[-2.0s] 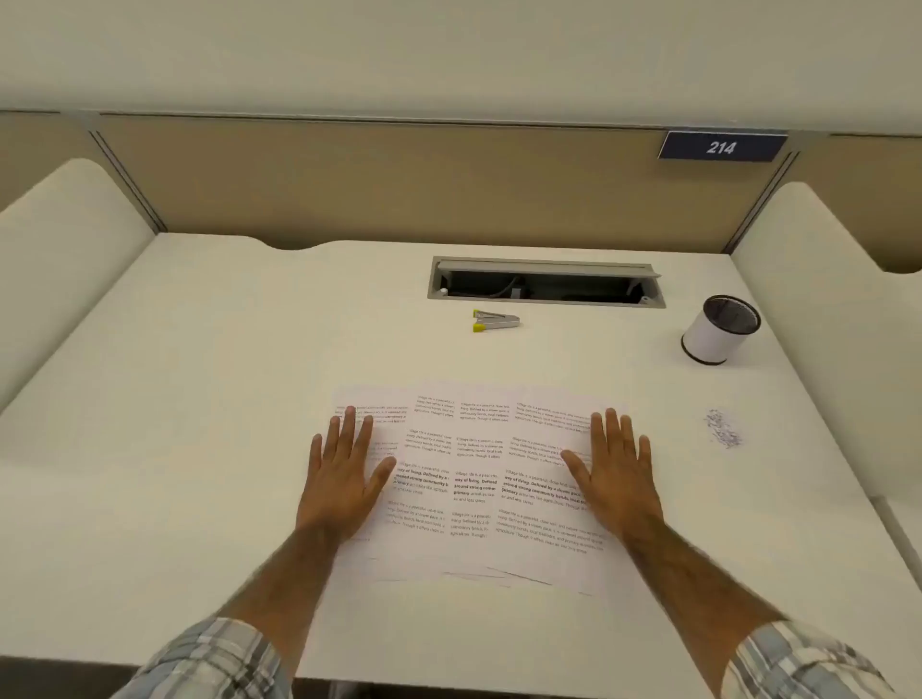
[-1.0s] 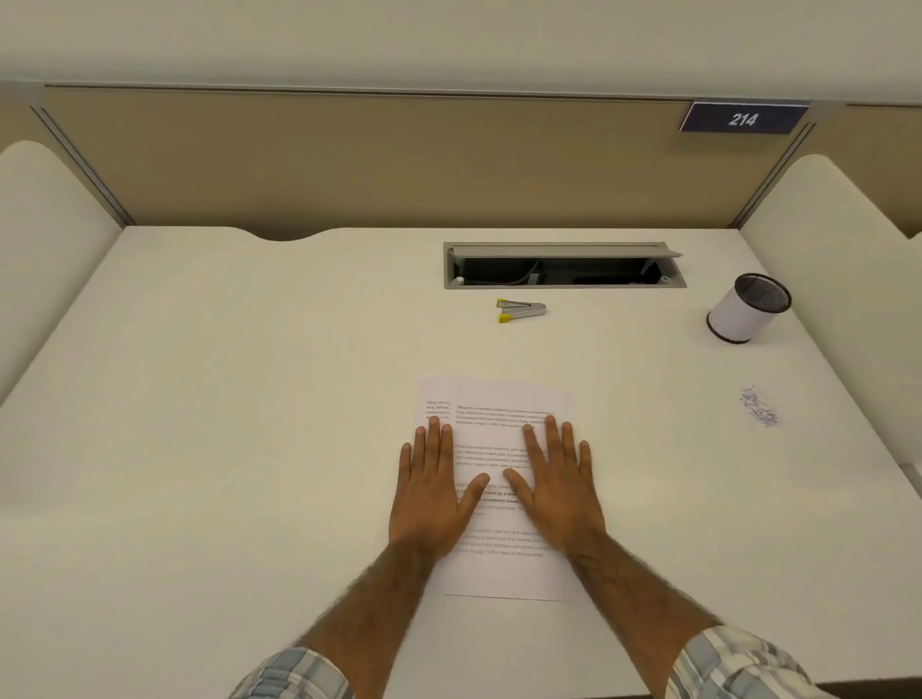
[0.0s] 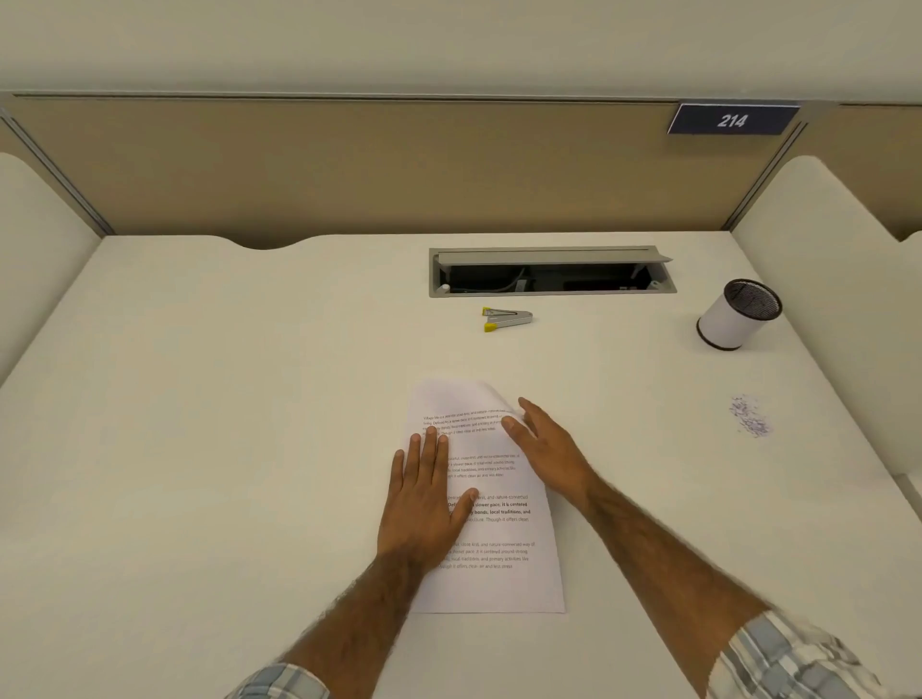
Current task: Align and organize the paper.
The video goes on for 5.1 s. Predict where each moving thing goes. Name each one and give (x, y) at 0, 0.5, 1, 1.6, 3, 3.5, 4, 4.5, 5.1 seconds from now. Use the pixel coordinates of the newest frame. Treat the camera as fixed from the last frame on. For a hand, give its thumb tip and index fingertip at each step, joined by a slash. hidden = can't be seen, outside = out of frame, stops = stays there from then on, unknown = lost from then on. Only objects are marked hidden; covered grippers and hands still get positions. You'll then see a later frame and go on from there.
stack of printed white paper: (481, 491) (486, 466) (509, 406) (523, 405) (517, 418) (517, 416) (516, 417) (531, 416) (524, 393)
left hand: (470, 486)/(438, 434) (453, 444)/(408, 397) (468, 387)/(472, 381) (484, 397)/(485, 378) (479, 418)/(475, 390) (481, 407)/(477, 386) (501, 383)/(521, 387) (432, 404)/(431, 388) (435, 406)/(441, 393)
right hand: (504, 419)/(520, 400) (528, 450)/(522, 433) (543, 401)/(545, 378) (572, 403)/(570, 382) (570, 416)/(562, 392) (570, 412)/(571, 381) (582, 365)/(562, 373) (642, 392)/(634, 370) (621, 410)/(619, 390)

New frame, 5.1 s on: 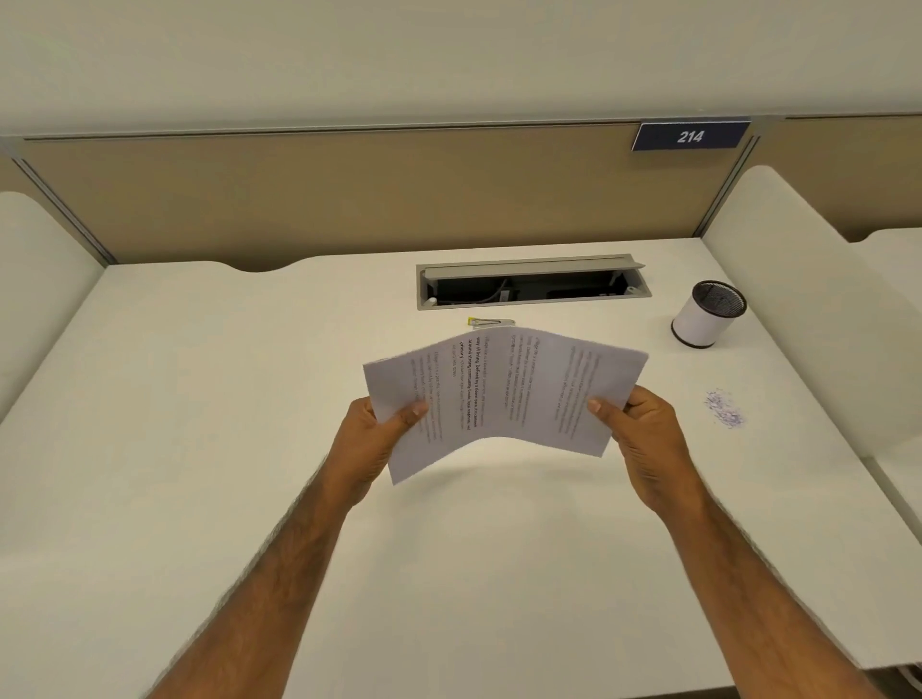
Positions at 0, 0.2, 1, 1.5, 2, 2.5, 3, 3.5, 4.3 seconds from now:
stack of printed white paper: (501, 389) (500, 390) (501, 435) (500, 425) (502, 412) (514, 386) (520, 391) (517, 407) (520, 393)
left hand: (419, 404)/(425, 392) (420, 408)/(424, 394) (427, 437)/(425, 425) (432, 429)/(431, 415) (451, 376)/(467, 394) (469, 392)/(479, 373) (477, 391)/(489, 377) (481, 404)/(481, 385) (472, 384)/(483, 385)
right hand: (592, 401)/(589, 383) (594, 405)/(591, 387) (585, 432)/(586, 414) (578, 436)/(579, 416) (552, 409)/(533, 398) (556, 397)/(550, 372) (553, 404)/(552, 381) (555, 405)/(556, 385) (583, 373)/(604, 322)

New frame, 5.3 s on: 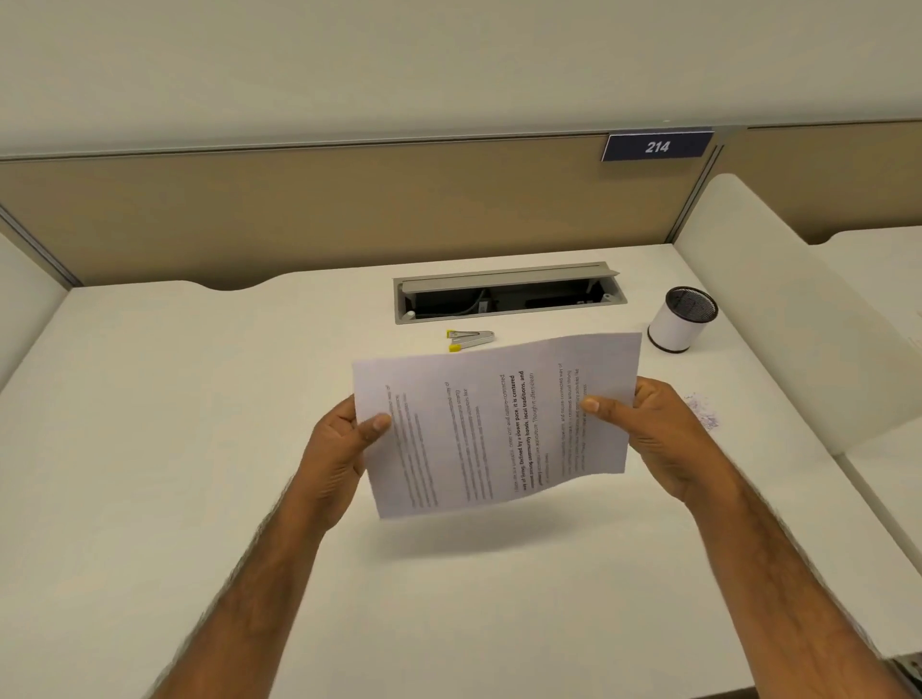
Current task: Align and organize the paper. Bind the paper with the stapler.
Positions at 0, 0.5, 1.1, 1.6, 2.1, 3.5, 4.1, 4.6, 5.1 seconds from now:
stack of printed white paper: (498, 424) (497, 397) (498, 431) (494, 427) (495, 436) (487, 468) (468, 458) stops
left hand: (395, 416)/(397, 394) (415, 425)/(423, 419) (415, 450)/(419, 440) (415, 448)/(415, 433) (415, 450)/(414, 433) (417, 465)/(424, 458) (409, 451)/(417, 447) stops
right hand: (585, 398)/(576, 379) (573, 417)/(572, 398) (586, 442)/(584, 420) (586, 441)/(577, 425) (587, 438)/(577, 423) (575, 472)/(562, 462) (505, 355)/(508, 352) (461, 349)/(456, 335) (475, 330)/(480, 316)

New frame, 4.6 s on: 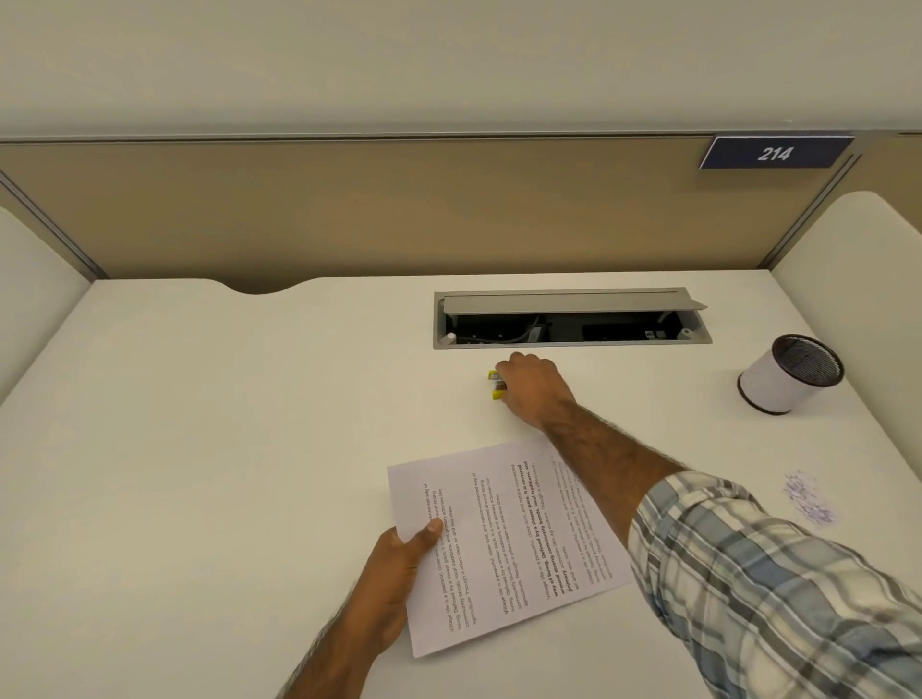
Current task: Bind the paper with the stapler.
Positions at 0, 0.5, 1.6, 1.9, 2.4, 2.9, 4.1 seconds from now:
stack of printed white paper: (507, 540) (508, 543) (540, 510) (549, 515) (564, 527) stops
small gray and yellow stapler: (507, 385) (538, 387) outside outside outside stops
left hand: (441, 523)/(448, 515) (433, 529)/(444, 516) (458, 505)/(463, 490) (463, 512)/(472, 499) (474, 518)/(482, 503) (476, 515)/(484, 506) (478, 512)/(486, 500)
right hand: (509, 387)/(504, 369) (537, 388)/(544, 368) (493, 674)/(455, 672) (485, 672)/(458, 663) (479, 654)/(470, 631) (470, 649)/(451, 655) (476, 640)/(450, 650)

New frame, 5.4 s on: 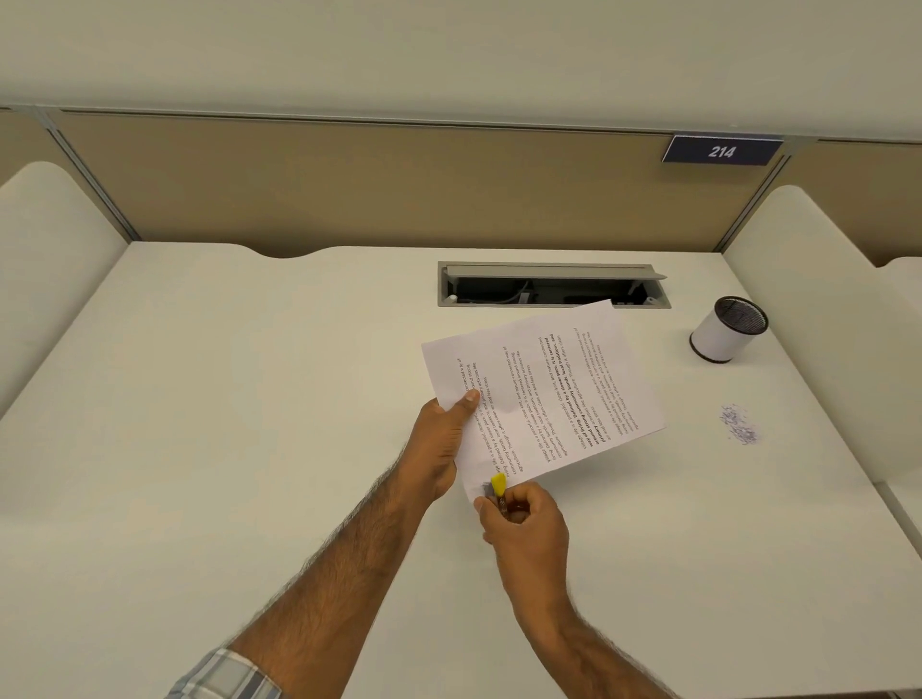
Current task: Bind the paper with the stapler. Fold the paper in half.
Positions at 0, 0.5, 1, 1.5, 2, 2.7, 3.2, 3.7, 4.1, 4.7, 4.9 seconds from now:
stack of printed white paper: (540, 398) (538, 400) (527, 418) (530, 438) (530, 428) (532, 440) (543, 432) (500, 433) (509, 423) (478, 354) (460, 351)
small gray and yellow stapler: (500, 502) (503, 511) (539, 531) (556, 318) (529, 312) (546, 304) stops
left hand: (478, 394)/(480, 387) (475, 394)/(479, 388) (467, 409)/(473, 401) (475, 421)/(481, 422) (473, 412)/(479, 414) (491, 385)/(488, 398) (430, 358)/(439, 357) (426, 357)/(436, 361) (450, 368)/(464, 371) (432, 325)/(454, 329) (436, 329)/(462, 335)
right hand: (478, 496)/(496, 497) (476, 504)/(497, 491) (536, 497)/(512, 509) (540, 339)/(541, 331) (526, 331)/(525, 326) (548, 382)/(548, 384) (587, 395)/(591, 394) (557, 397)/(556, 396) (560, 392)/(561, 391) (454, 452)/(482, 378) (478, 441)/(482, 387)

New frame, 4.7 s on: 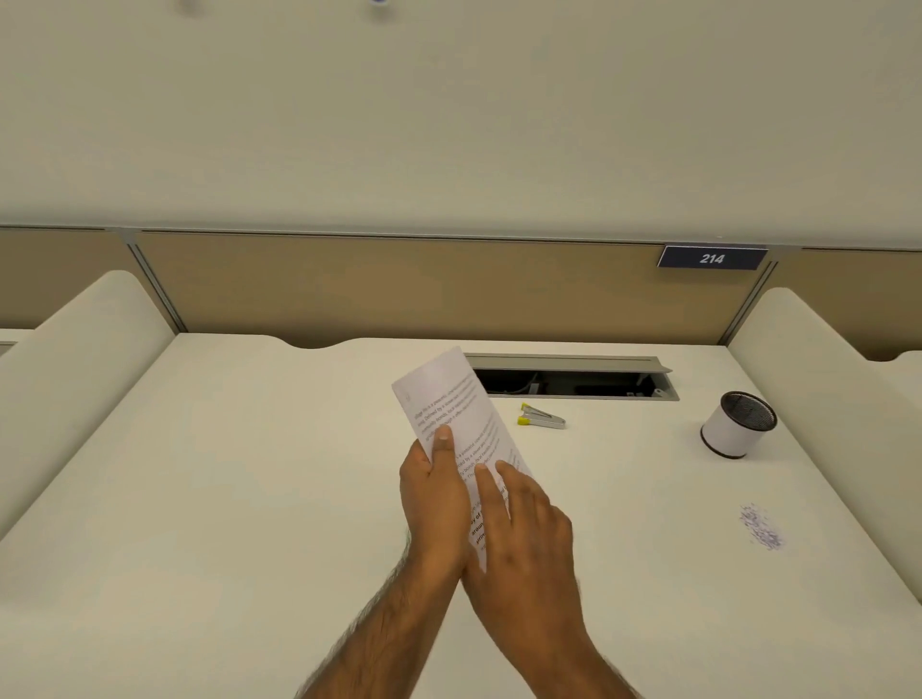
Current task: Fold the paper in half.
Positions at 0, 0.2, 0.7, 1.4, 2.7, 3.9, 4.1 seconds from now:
stack of printed white paper: (483, 454) (466, 450) (495, 510) (499, 539) (509, 511) (514, 538) (521, 565)
left hand: (440, 426)/(461, 430) (444, 430)/(468, 436) (396, 428)/(414, 434) (451, 462)/(461, 458) (443, 436)/(402, 417) (466, 444)/(486, 446) (462, 469)/(470, 473)
right hand: (459, 553)/(486, 478) (483, 541)/(487, 486) (556, 482)/(541, 469) (571, 424)/(563, 424) (554, 475)/(554, 483) (577, 514)/(562, 504) (573, 552)/(567, 545)

